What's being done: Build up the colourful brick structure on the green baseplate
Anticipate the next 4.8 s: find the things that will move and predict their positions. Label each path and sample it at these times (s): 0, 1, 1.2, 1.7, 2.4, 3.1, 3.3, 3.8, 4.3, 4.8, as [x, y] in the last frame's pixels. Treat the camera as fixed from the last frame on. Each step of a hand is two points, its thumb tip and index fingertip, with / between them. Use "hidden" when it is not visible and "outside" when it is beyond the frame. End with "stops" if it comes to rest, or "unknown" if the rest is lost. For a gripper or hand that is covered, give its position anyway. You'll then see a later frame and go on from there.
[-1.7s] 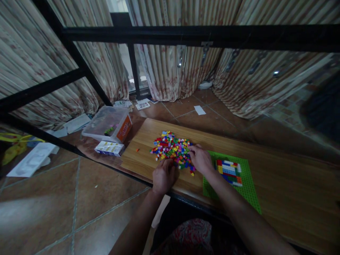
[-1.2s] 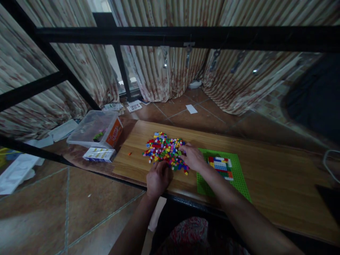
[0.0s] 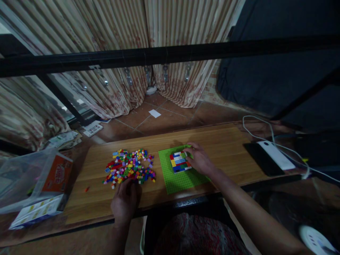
right hand: [188, 157]/[183, 153] [182, 153]/[181, 151] [182, 153]/[181, 152] [185, 149]/[185, 151] [161, 180]/[156, 179] [155, 176]/[153, 175] [153, 174]/[152, 173] [154, 175]/[152, 173] [154, 175]/[152, 173] [140, 168]/[140, 165]

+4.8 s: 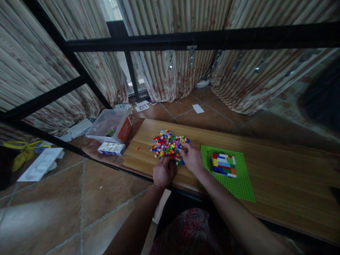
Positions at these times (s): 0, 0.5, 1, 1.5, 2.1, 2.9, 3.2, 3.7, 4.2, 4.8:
long light blue brick: hidden hidden hidden hidden hidden [181, 149] [185, 158] [194, 178] [204, 193] [200, 199]
small orange brick: hidden hidden hidden hidden hidden [179, 147] [184, 153] [193, 172] [202, 185] [211, 192]
small pink brick: hidden hidden hidden hidden hidden [176, 145] [181, 152] [189, 168] [200, 182] [198, 186]
small yellow brick: hidden hidden hidden hidden hidden hidden [180, 154] [187, 170] [197, 183] [215, 199]
left hand: [171, 162]/[172, 162] [171, 162]/[172, 162] [171, 162]/[172, 162] [171, 162]/[172, 162] [171, 163]/[172, 162] [171, 161]/[172, 159] [173, 163]/[172, 157] [189, 173]/[190, 170] [201, 186]/[201, 186] [198, 187]/[202, 191]
right hand: [181, 150]/[181, 147] [178, 148]/[176, 146] [177, 151]/[176, 150] [183, 148]/[181, 145] [182, 151]/[179, 147] [182, 149]/[179, 148] [187, 156]/[184, 158] [197, 179]/[193, 177] [204, 189]/[202, 195] [214, 192]/[210, 193]

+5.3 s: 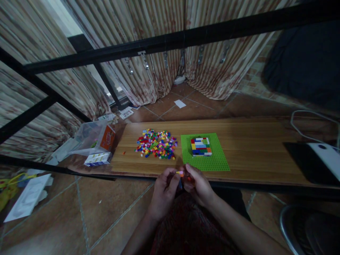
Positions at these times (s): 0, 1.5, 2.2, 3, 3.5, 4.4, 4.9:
long light blue brick: [182, 181] hidden [158, 161] [156, 153] [155, 149] [199, 150] [205, 146]
small orange brick: [189, 178] hidden [171, 153] hidden hidden hidden hidden
left hand: [180, 175]/[181, 178] [177, 174]/[175, 177] [157, 152]/[158, 157] [160, 143]/[159, 144] [155, 145]/[155, 145] unknown
right hand: [185, 164]/[183, 174] [180, 171]/[181, 180] [171, 146]/[169, 152] [158, 135]/[157, 138] [162, 147]/[162, 141] [197, 155]/[198, 145] [204, 151]/[205, 140]

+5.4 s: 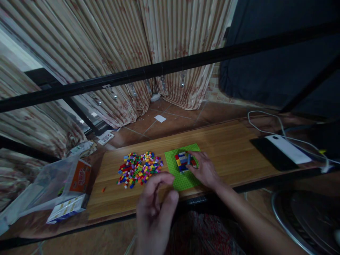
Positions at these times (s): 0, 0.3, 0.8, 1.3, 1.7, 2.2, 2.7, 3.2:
long light blue brick: [189, 159] [184, 163] [184, 164] [181, 155] stops
left hand: [170, 198]/[167, 186] [178, 172]/[177, 168] [182, 169]/[185, 169] [179, 156]/[180, 157] [180, 156]/[181, 157] [179, 158]/[179, 155] stops
right hand: [188, 165]/[187, 153] [183, 169]/[182, 158] [184, 171]/[184, 156] [194, 161]/[195, 151] [191, 154]/[191, 148] [185, 152]/[185, 148] [190, 150]/[190, 148] [191, 150]/[191, 149]

